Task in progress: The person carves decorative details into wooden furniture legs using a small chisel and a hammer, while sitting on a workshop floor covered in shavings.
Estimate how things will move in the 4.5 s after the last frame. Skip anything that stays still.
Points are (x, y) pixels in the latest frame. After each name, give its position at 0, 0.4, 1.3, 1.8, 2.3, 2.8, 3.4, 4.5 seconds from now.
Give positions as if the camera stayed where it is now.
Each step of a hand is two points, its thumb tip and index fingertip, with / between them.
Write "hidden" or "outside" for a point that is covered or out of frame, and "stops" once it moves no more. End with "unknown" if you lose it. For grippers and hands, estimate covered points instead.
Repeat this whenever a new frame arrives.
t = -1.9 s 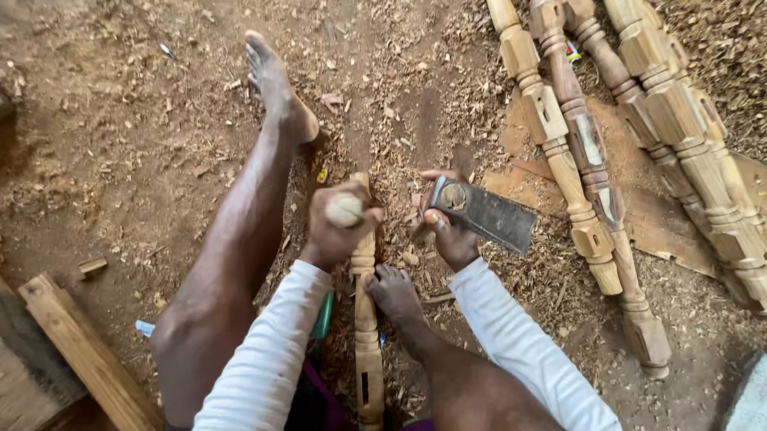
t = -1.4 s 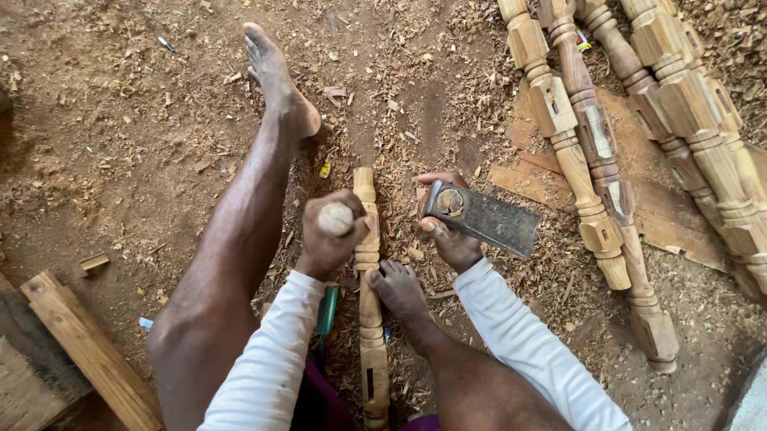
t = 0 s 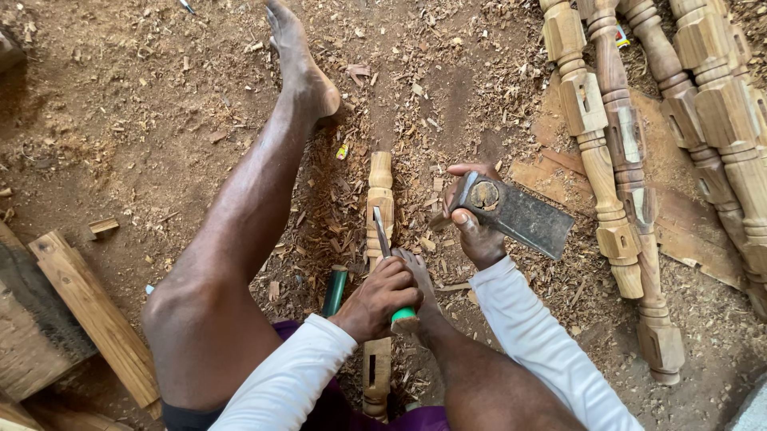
green-handled chisel: (394, 281) (392, 272) (365, 236) (366, 228) (381, 269) (370, 229) (406, 186) (387, 180)
adze-style hammer with wooden handle: (501, 210) (489, 222) (414, 244) (429, 241) (471, 240) (496, 221) (531, 226) (525, 225)
left hand: (417, 322)/(414, 304) (420, 301)/(414, 285) (395, 239)/(393, 205) (387, 227)/(393, 210) (414, 259)/(394, 256) (404, 220)/(388, 226) (430, 182)/(415, 182) (422, 169)/(405, 165)
right hand: (453, 212)/(455, 170) (437, 220)/(447, 175) (353, 266)/(372, 202) (364, 263)/(370, 226) (403, 239)/(421, 195) (432, 208)/(455, 174) (473, 209)/(487, 173) (474, 219)/(486, 175)

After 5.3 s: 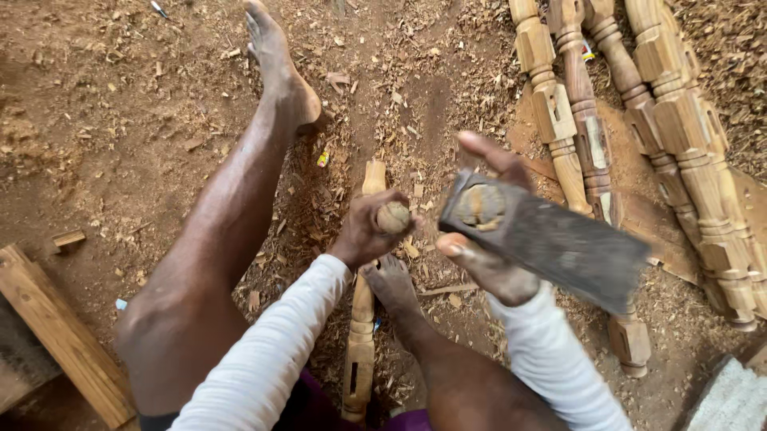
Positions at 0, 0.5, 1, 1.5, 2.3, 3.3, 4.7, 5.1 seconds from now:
green-handled chisel: (389, 218) (379, 204) (377, 198) (379, 187) (367, 197) (386, 223) (381, 195) (363, 203)
adze-style hammer with wooden handle: (521, 230) (562, 243) (575, 225) (492, 225) (516, 216) (504, 228) (519, 224) (521, 222)
left hand: (418, 217)/(406, 203) (398, 214)/(396, 203) (399, 210)/(393, 199) (413, 199)/(400, 191) (405, 193)/(385, 195) (419, 219)/(400, 216) (416, 193)/(399, 183) (403, 204)/(385, 200)
right hand: (431, 237)/(475, 149) (417, 264)/(420, 223) (396, 227)/(415, 211) (432, 213)/(454, 170) (470, 211)/(478, 171) (447, 223)/(473, 160) (473, 214)/(487, 169) (478, 215)/(489, 171)

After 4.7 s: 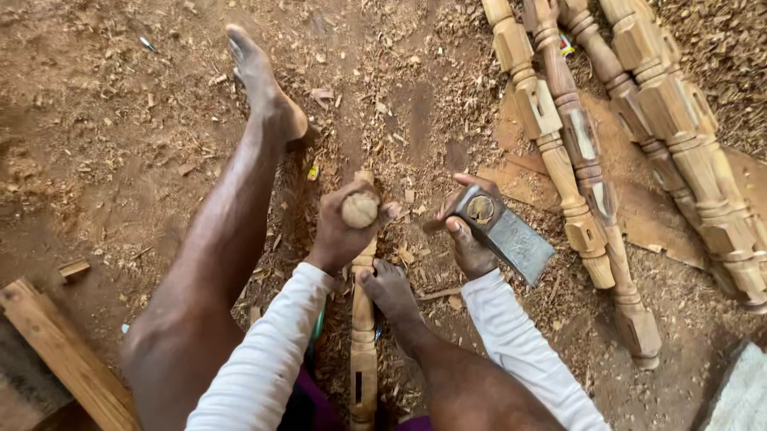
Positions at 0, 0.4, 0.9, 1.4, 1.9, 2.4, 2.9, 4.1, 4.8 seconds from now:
green-handled chisel: (360, 211) (343, 220) (337, 217) (335, 220) (360, 238) (359, 245) (385, 187) (372, 167) (370, 146)
adze-style hammer with wooden handle: (494, 226) (496, 225) (491, 228) (493, 227) (445, 285) (420, 223) (452, 246) (470, 230) (470, 230)
left hand: (392, 206)/(375, 198) (382, 217)/(365, 215) (376, 214)/(359, 197) (366, 210)/(356, 203) (387, 231)/(375, 220) (382, 244)/(369, 233) (407, 177)/(394, 180) (387, 177)/(391, 178) (392, 165)/(389, 166)
right hand: (446, 221)/(459, 177) (450, 222)/(461, 178) (445, 224)/(455, 179) (446, 222)/(455, 178) (373, 267)/(385, 205) (368, 250)/(372, 216) (423, 254)/(442, 253) (353, 147)/(355, 151) (359, 117)/(359, 128)

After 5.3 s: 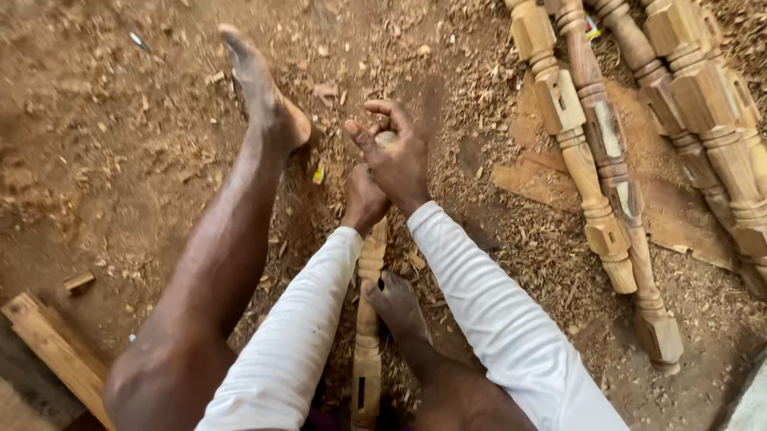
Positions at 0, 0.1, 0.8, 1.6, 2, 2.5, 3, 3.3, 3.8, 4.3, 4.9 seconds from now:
green-handled chisel: (382, 150) (371, 175) (369, 166) (334, 158) (282, 188) (301, 250) (362, 241) (340, 264) (340, 262) (380, 274) (370, 258)
adze-style hammer with wooden handle: (482, 242) (482, 242) (482, 242) (482, 242) (482, 242) (482, 242) (455, 296) (451, 293) (458, 285) (586, 344) (514, 376)
left hand: (395, 172)/(387, 171) (394, 168)/(389, 169) (378, 147)/(379, 143) (356, 137)/(352, 167) (303, 183)/(306, 208) (339, 252)/(329, 251) (372, 250)/(363, 217) (381, 262)/(362, 262) (378, 256)/(363, 258) (405, 278)/(391, 275) (391, 275)/(387, 262)
right hand: (355, 126)/(365, 118) (354, 116)/(357, 124) (358, 107)/(354, 124) (400, 186)/(415, 160) (363, 294)/(357, 282) (373, 265)/(385, 270) (442, 311)/(461, 301) (456, 271)/(446, 292) (450, 273)/(447, 284) (501, 339)/(537, 273) (384, 334)/(386, 292)

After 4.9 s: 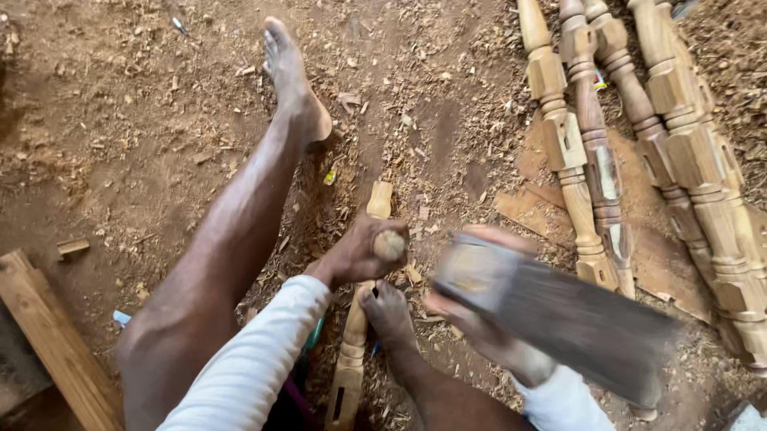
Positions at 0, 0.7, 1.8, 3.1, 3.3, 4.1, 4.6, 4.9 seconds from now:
green-handled chisel: (388, 245) (370, 228) (381, 272) (395, 209) (392, 208) (364, 212) (383, 236) (384, 243)
adze-style hammer with wooden handle: (533, 305) (491, 268) (456, 228) (475, 298) (475, 298) (475, 298) (453, 294) (452, 283)
left hand: (406, 263)/(404, 251) (408, 231)/(393, 229) (409, 267)/(400, 261) (420, 225)/(415, 210) (412, 217)/(405, 198) (403, 222)/(393, 210) (417, 235)/(399, 231) (421, 242)/(407, 239)
right hand: (406, 298)/(411, 261) (444, 277)/(461, 260) (402, 252)/(407, 234) (393, 240)/(409, 178) (368, 188)/(375, 171) (425, 230)/(439, 213) (446, 301)/(457, 294) (438, 290)/(440, 296)

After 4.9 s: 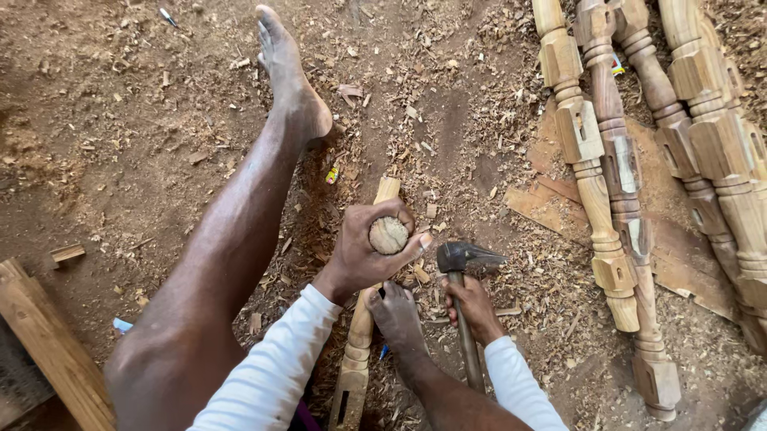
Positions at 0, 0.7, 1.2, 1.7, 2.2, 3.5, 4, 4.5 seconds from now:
green-handled chisel: (388, 236) (384, 227) (376, 237) (392, 243) (377, 220) (386, 293) (407, 240) (391, 232)
adze-style hammer with wooden handle: (459, 278) (439, 249) (565, 283) (543, 289) (448, 232) (480, 284) (587, 305) (558, 317)
left hand: (428, 236)/(412, 232) (419, 243)/(415, 221) (418, 248)/(401, 247) (421, 242)/(409, 239) (408, 243)/(407, 228) (416, 293)/(403, 281) (448, 243)/(429, 241) (423, 239)/(408, 200)
right hand: (443, 281)/(446, 288) (465, 254)/(474, 255) (495, 247)/(491, 236) (463, 242)/(472, 234) (434, 236)/(438, 238) (423, 260)/(419, 258) (480, 254)/(484, 232) (456, 263)/(458, 245)

